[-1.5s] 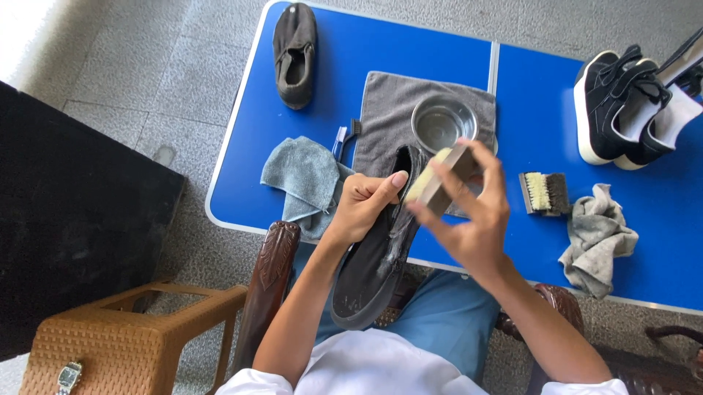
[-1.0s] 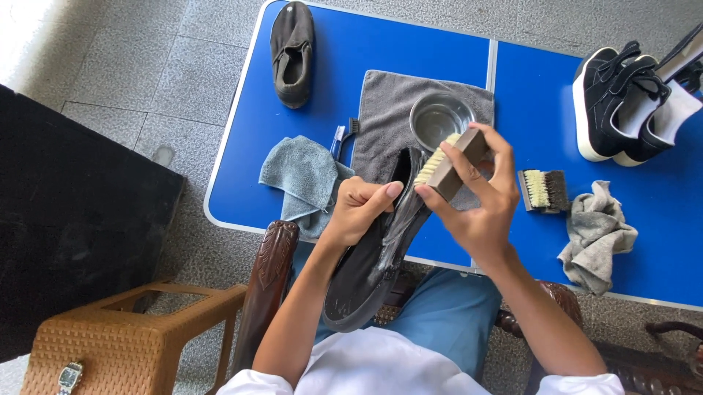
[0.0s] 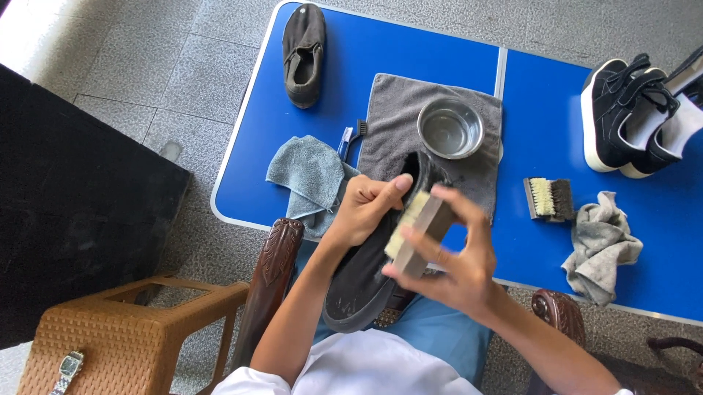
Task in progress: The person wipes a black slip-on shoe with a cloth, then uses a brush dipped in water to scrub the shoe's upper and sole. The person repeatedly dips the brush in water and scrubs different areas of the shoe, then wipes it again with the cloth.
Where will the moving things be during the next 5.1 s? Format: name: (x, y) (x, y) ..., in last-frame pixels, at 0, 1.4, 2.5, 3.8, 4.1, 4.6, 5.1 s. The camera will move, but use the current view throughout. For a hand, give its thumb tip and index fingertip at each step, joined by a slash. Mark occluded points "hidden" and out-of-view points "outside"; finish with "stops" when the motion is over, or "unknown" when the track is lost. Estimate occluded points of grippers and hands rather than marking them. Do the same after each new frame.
wooden brush with pale bristles: (418, 234) (428, 220) (394, 265) (408, 245) (465, 172) (464, 174) (440, 206)
left hand: (405, 178)/(396, 217) (400, 185)/(396, 220) (402, 173)/(406, 198) (374, 195)/(382, 219) (381, 205)/(384, 229) (379, 211)/(384, 235) (382, 201)/(390, 227)
right hand: (393, 259)/(409, 226) (408, 259)/(414, 225) (372, 301)/(392, 259) (386, 275)/(408, 225) (428, 202)/(451, 164) (426, 209)/(455, 170) (398, 248)/(433, 205)

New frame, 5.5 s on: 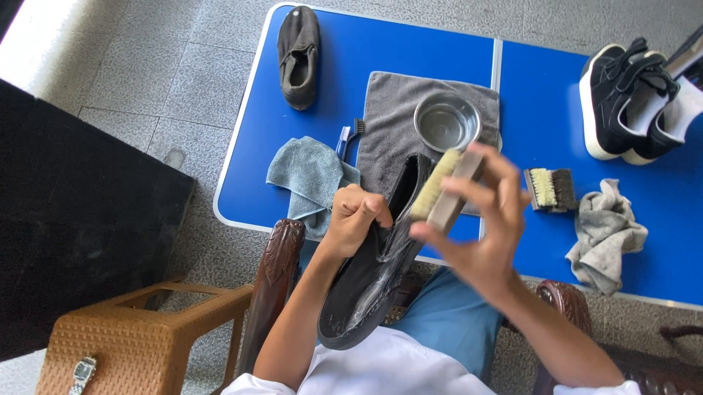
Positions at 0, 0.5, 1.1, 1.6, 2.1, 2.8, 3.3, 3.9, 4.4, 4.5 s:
black slip-on shoe: (375, 255) (372, 257) (373, 255) (374, 255) (374, 253) (369, 255) (374, 252) (377, 259) (380, 271) (372, 268)
wooden brush with pale bristles: (446, 191) (417, 227) (423, 228) (452, 185) (453, 177) (422, 228) (427, 221) (467, 164) (454, 183) (434, 226)
left hand: (377, 203)/(386, 231) (388, 199)/(392, 228) (384, 203)/(391, 231) (373, 206)/(386, 232) (361, 210)/(375, 236) (356, 212)/(372, 235) (353, 204)/(369, 227) (356, 224)/(373, 243) (378, 247)/(380, 259) (378, 242)/(376, 257)
right hand: (406, 236)/(436, 192) (387, 282)/(415, 226) (388, 280)/(415, 220) (404, 236)/(436, 181) (414, 229)/(442, 173) (390, 281)/(420, 223) (392, 272)/(425, 217) (429, 218)/(461, 165) (433, 228)/(440, 170) (419, 259)/(426, 202)

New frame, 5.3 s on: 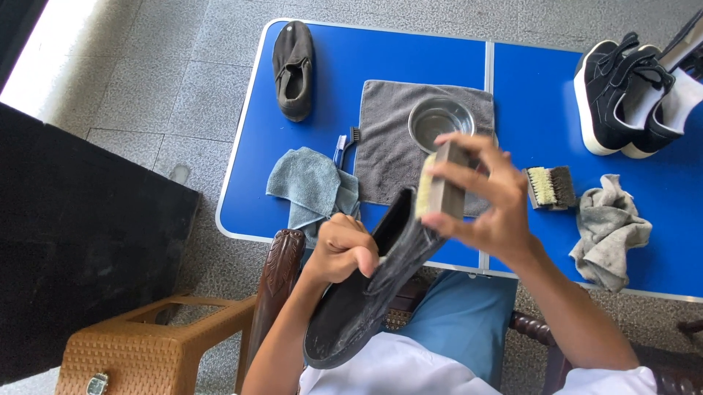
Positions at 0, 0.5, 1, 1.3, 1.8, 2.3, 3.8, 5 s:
black slip-on shoe: (369, 281) (376, 273) (381, 259) (403, 256) (412, 227) (401, 226) (400, 221) (391, 219)
wooden brush with pale bristles: (442, 184) (459, 171) (455, 228) (471, 240) (453, 244) (471, 228) (430, 263) (437, 236)
left hand: (373, 266)/(371, 275) (345, 265)/(356, 270) (334, 278)/(354, 271) (362, 283)/(374, 282) (381, 205)/(432, 218) (337, 227)/(432, 213) (336, 268)/(424, 260) (374, 324)/(431, 253)
right hand: (418, 219)/(425, 175) (464, 186)/(448, 163) (433, 247)/(413, 204) (433, 269)/(428, 212) (417, 263)/(429, 201) (458, 269)/(475, 225) (407, 294)/(405, 277) (414, 265)/(410, 238)

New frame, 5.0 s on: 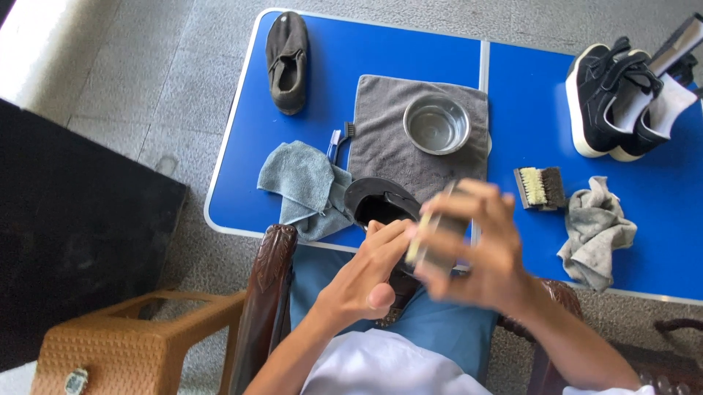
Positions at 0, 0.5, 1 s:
black slip-on shoe: (391, 215) (393, 215) (409, 228)
wooden brush with pale bristles: (438, 233) (434, 242) (469, 224)
left hand: (373, 319)/(429, 250) (366, 303)/(430, 258) (366, 288)/(410, 264)
right hand: (414, 261)/(410, 234) (409, 266)/(402, 251) (434, 259)/(437, 241)

